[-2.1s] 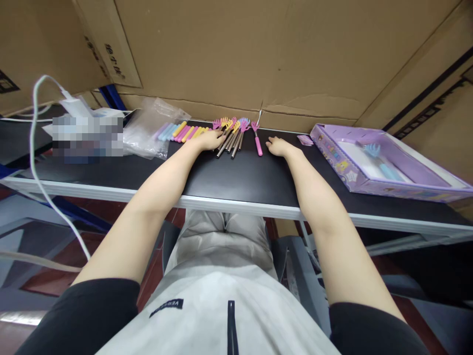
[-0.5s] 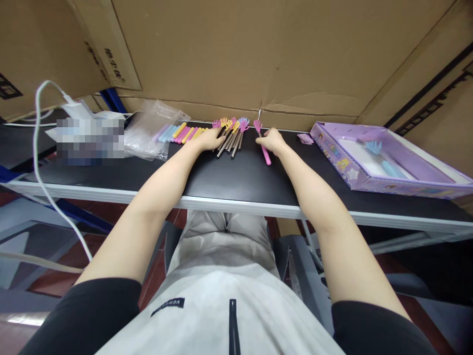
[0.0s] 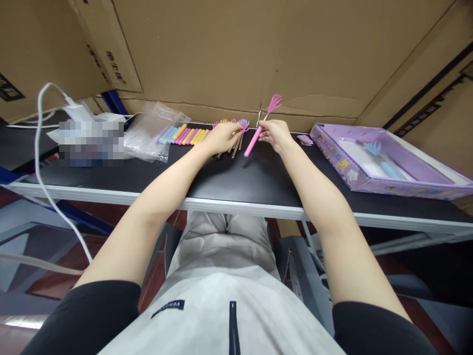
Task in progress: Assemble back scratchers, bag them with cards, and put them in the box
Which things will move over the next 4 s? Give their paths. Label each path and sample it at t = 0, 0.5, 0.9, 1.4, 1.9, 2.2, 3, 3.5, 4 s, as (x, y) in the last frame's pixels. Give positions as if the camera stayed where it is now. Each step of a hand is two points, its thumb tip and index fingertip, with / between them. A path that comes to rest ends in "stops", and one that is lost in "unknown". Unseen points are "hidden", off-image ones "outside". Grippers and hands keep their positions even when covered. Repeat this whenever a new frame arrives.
pink telescopic back scratcher: (262, 126) (255, 121) (250, 122) (251, 121) (260, 113) (250, 116) (250, 113) (252, 107) (246, 124)
left hand: (239, 133)/(244, 134) (239, 131)/(239, 133) (234, 130)/(235, 131) (236, 128)/(235, 130) (203, 118)/(202, 120) (224, 123)/(225, 128) (209, 115)/(209, 121) (195, 101)/(195, 107) (234, 131)/(231, 137)
right hand: (256, 122)/(261, 123) (243, 112)/(250, 121) (264, 107)/(262, 116) (256, 111)/(259, 118) (326, 104)/(324, 108) (280, 104)/(281, 112) (296, 107)/(294, 114) (318, 104)/(314, 108) (252, 105)/(252, 119)

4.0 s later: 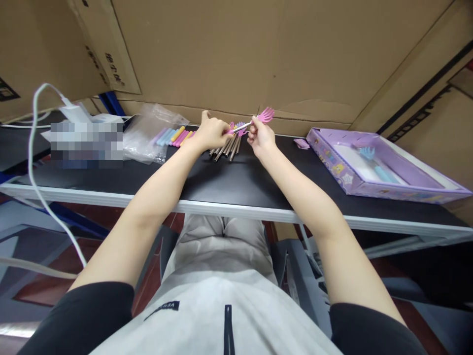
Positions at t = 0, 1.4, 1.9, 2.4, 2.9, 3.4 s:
pink telescopic back scratcher: (244, 126) (260, 147) stops
left hand: (232, 133)/(228, 139) (220, 136)/(219, 142) unknown
right hand: (250, 109)/(250, 122) (257, 146)/(256, 147) (273, 144)/(273, 140) stops

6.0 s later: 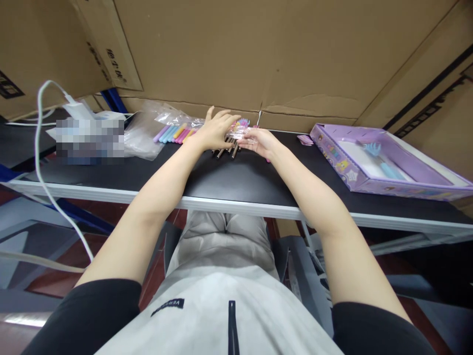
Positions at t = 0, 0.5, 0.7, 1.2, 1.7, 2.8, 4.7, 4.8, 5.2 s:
pink telescopic back scratcher: (263, 147) (263, 147) (263, 147) (263, 147) (263, 147) (263, 147) hidden hidden (274, 118)
clear plastic sleeve bag: (198, 122) (193, 129) (195, 132) (193, 124) (192, 120) (194, 126) (193, 132) stops
left hand: (233, 144)/(240, 118) (225, 135)/(230, 133) (221, 135)/(229, 133) (226, 134)/(233, 127) (231, 137)/(238, 130) (232, 138)/(237, 129) (210, 134)/(214, 131) stops
right hand: (243, 138)/(242, 131) (244, 135)/(241, 134) (253, 129)/(253, 132) (244, 132)/(246, 129) (243, 137)/(245, 133) (236, 131)/(242, 132) unknown

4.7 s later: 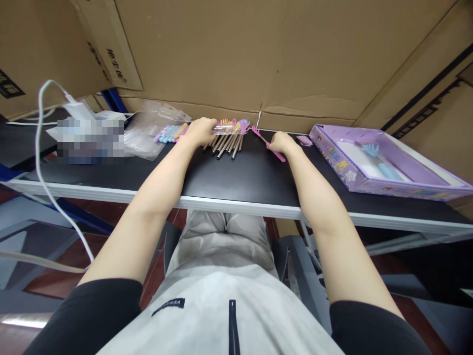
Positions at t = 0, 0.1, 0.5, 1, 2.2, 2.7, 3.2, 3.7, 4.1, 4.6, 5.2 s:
pink telescopic back scratcher: hidden hidden (274, 119) (266, 128) (246, 133) (241, 134) (229, 135) (221, 134) (221, 134) (219, 135) (233, 137)
clear plastic sleeve bag: (194, 132) (193, 132) (195, 132) (195, 132) (197, 133) (197, 134) (197, 134) (205, 135) (205, 134) (213, 133) (232, 137)
left hand: (211, 134)/(214, 131) (212, 134)/(215, 132) (213, 136)/(215, 132) (213, 136)/(215, 133) (222, 138)/(222, 137) (218, 138)/(222, 137) (214, 137)/(217, 136) (221, 138)/(225, 137) (224, 139)/(228, 138) (224, 138)/(229, 139) (243, 143)/(249, 144)

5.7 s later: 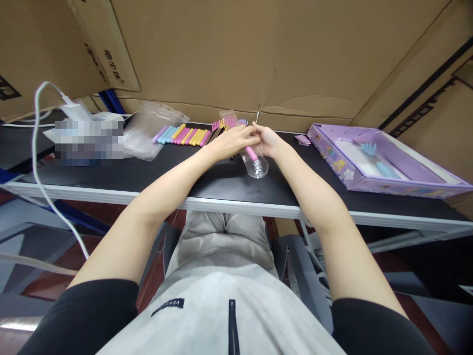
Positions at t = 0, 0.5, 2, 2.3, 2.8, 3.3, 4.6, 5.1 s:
pink telescopic back scratcher: (242, 140) (249, 135) (249, 129) (244, 130) (230, 136) (220, 138) (205, 144) (205, 145)
clear plastic sleeve bag: (244, 143) (249, 136) (255, 127) (251, 128) (236, 134) (226, 136) (209, 144) (208, 145)
left hand: (248, 144)/(258, 143) (248, 143)/(261, 140) (239, 140)/(247, 127) (235, 137)/(245, 128) (227, 138)/(235, 138) (216, 142)/(225, 140) (249, 144)/(247, 130) (251, 141)/(250, 132)
right hand: (244, 116)/(246, 130) (247, 121)/(250, 125) (247, 129)/(246, 127) (243, 130)/(243, 130) (256, 127)/(254, 128) (264, 129)/(266, 128) (258, 133)/(260, 130) (255, 134)/(256, 131)

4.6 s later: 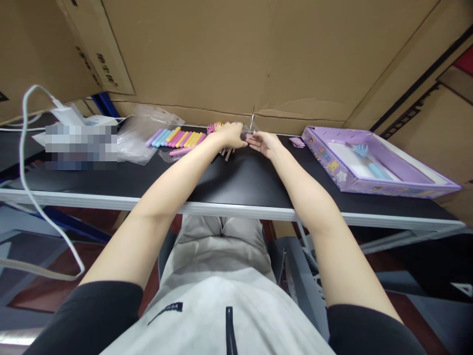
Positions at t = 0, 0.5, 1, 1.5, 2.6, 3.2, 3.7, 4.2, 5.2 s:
small pink-purple card: (297, 142) (297, 142) (297, 142) (297, 142) (297, 142) (295, 140) (271, 117) (239, 129) (240, 130)
right hand: (252, 136)/(253, 133) (249, 136)/(250, 134) (245, 143)/(245, 137) (240, 142)/(247, 142) (295, 141)/(302, 140) (294, 145)/(300, 140) (269, 120)/(273, 117) (240, 139)/(245, 130) (243, 136)/(246, 128)

